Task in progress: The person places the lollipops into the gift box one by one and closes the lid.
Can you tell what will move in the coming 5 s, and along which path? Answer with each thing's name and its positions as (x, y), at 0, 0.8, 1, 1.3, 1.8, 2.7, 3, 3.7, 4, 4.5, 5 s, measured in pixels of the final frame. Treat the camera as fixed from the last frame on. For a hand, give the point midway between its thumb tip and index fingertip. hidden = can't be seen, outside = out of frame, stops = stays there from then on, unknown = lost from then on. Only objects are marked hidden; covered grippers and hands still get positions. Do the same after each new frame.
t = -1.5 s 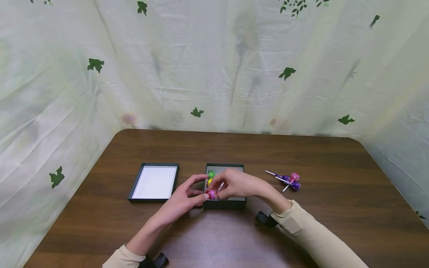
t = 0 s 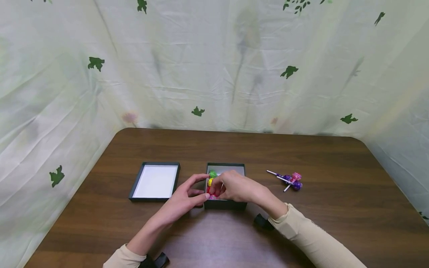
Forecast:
purple lollipop: (298, 185) (298, 185) (298, 185) (298, 185) (298, 185) (298, 185) (298, 186) (298, 187) (295, 193) (287, 194) (280, 192)
right hand: (208, 198) (206, 198) (207, 195) (211, 190) (225, 187) (268, 185) (279, 184) (287, 189) (284, 196) (278, 197) (273, 194)

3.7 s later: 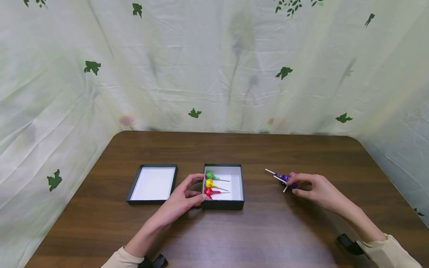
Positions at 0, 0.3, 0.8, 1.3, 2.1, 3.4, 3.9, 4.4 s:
purple lollipop: (294, 186) (292, 193) (284, 194) (277, 191) (266, 180) (228, 173) (220, 175) (219, 178)
right hand: (284, 189) (280, 196) (275, 196) (270, 194) (257, 181) (221, 175) (215, 178) (212, 180)

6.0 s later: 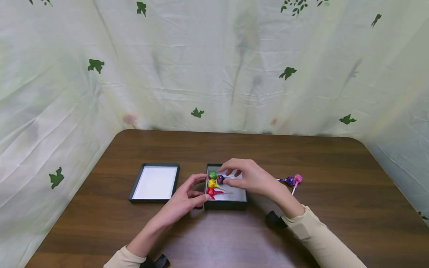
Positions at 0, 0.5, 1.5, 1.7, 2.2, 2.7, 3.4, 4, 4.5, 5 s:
purple lollipop: (290, 181) (290, 181) (290, 181) (291, 181) (285, 186) (281, 189) (275, 186) (264, 182) (254, 175) (238, 171)
right hand: (216, 177) (237, 178) (277, 181) (279, 183) (273, 187) (275, 191) (267, 188) (254, 185) (245, 178) (230, 174)

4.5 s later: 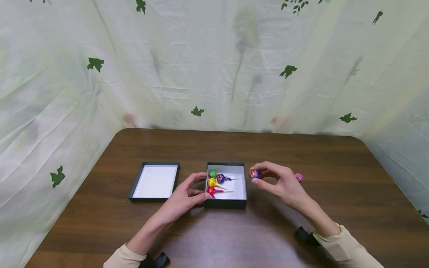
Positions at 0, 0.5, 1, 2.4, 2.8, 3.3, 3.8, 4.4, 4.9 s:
purple lollipop: (254, 174) (238, 170) (226, 175) (222, 185) stops
right hand: (245, 177) (230, 173) (218, 177) (214, 187) (214, 187) (217, 180) (229, 178) (260, 175) (281, 172)

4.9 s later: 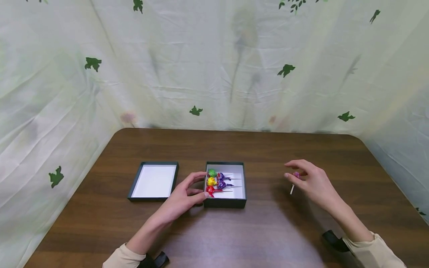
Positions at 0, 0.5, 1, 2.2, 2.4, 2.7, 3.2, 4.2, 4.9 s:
pink lollipop: (297, 176) (296, 175) (294, 174) (284, 176) (282, 176) (278, 176) (268, 175) (243, 170) (228, 171)
right hand: (279, 171) (285, 172) (287, 176) (278, 178) (276, 178) (271, 177) (262, 177) (236, 174) (220, 174)

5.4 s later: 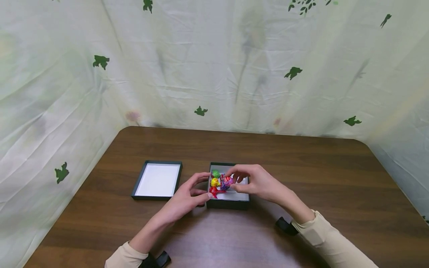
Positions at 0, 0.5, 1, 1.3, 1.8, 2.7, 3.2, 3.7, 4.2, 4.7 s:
pink lollipop: (228, 181) (227, 188) (226, 190) (225, 192) (224, 194) stops
left hand: (206, 184) (206, 185) (205, 184) (206, 185) (206, 184) (206, 184) (205, 182) (170, 164) (137, 162) (132, 176)
right hand: (223, 183) (221, 189) (219, 191) (219, 193) (219, 194) (218, 187) (219, 185) (202, 182) (174, 180) (168, 188)

